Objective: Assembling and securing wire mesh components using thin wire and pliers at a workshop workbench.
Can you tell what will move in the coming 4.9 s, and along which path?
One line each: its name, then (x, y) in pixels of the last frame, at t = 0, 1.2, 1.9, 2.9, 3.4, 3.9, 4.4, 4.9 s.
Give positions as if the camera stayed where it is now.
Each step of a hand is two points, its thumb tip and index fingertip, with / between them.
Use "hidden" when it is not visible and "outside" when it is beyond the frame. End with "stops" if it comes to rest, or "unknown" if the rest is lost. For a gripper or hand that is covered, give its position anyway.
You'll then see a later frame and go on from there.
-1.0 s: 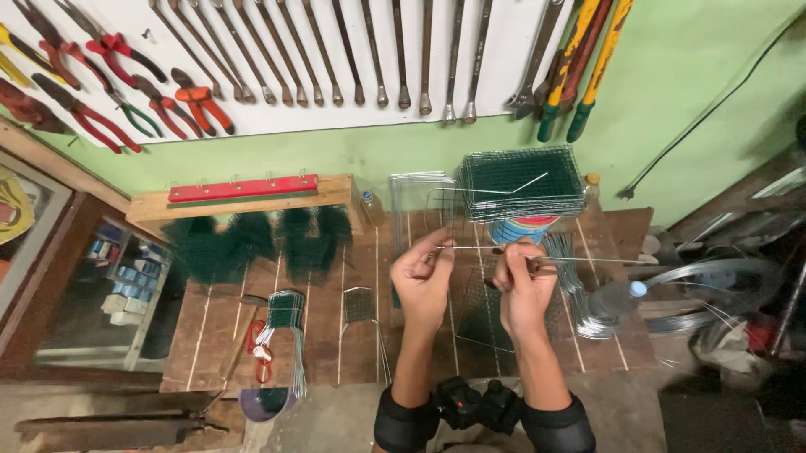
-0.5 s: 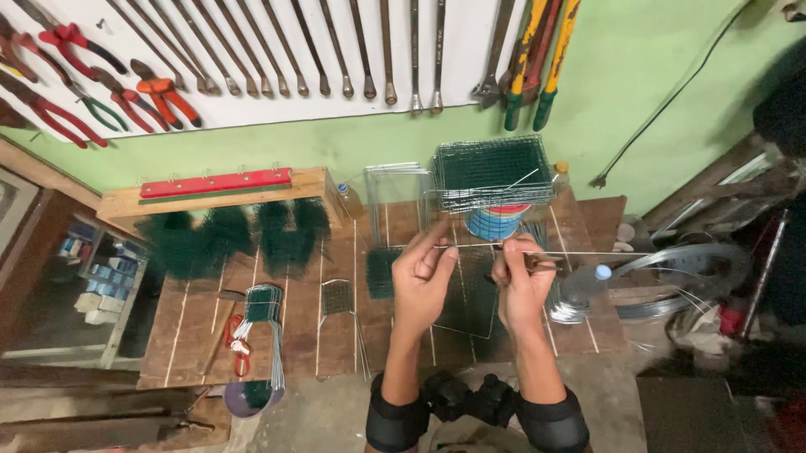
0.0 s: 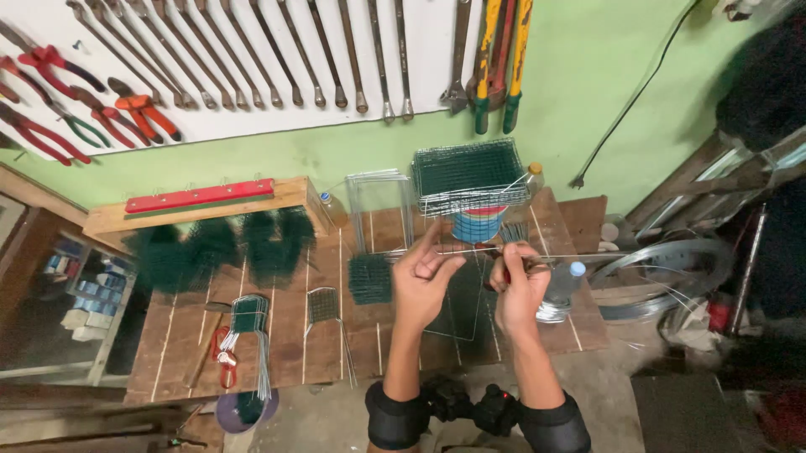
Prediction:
long thin silver wire: (560, 257) (581, 279) (584, 274) (572, 271) (571, 282) stops
left hand: (459, 259)/(439, 218) (456, 267)/(427, 232) (454, 262)/(440, 230) (474, 267)/(470, 239) (472, 259)/(465, 238) (479, 263)/(478, 239) (483, 264)/(474, 237) (472, 262)/(473, 240)
right hand: (510, 245)/(504, 255) (505, 265)/(500, 274) (503, 261)/(499, 270) (506, 262)/(500, 268) (501, 264)/(493, 264) (506, 261)/(498, 266) (504, 265)/(497, 268) (500, 267)/(495, 266)

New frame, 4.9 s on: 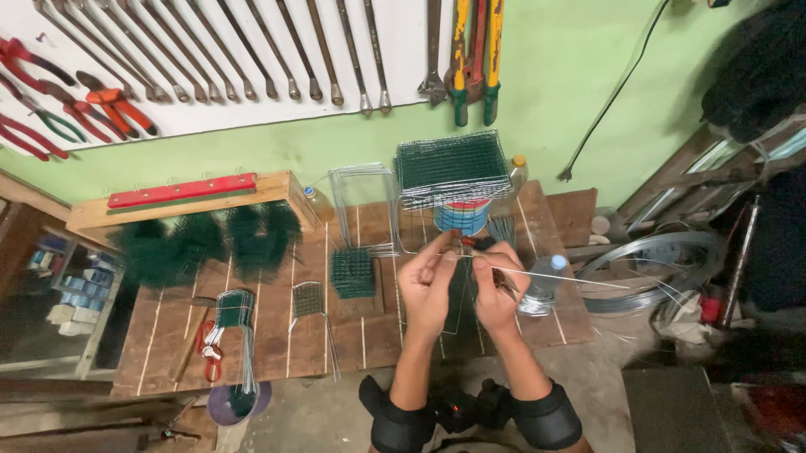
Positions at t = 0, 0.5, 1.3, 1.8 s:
green wire mesh panel: (433, 226) (429, 230) (424, 233) (421, 240)
long thin silver wire: (549, 276) (546, 270) (530, 265) (529, 323)
left hand: (449, 254)/(451, 233) (445, 254)/(446, 233) (439, 255)/(439, 236) (387, 252)/(399, 216)

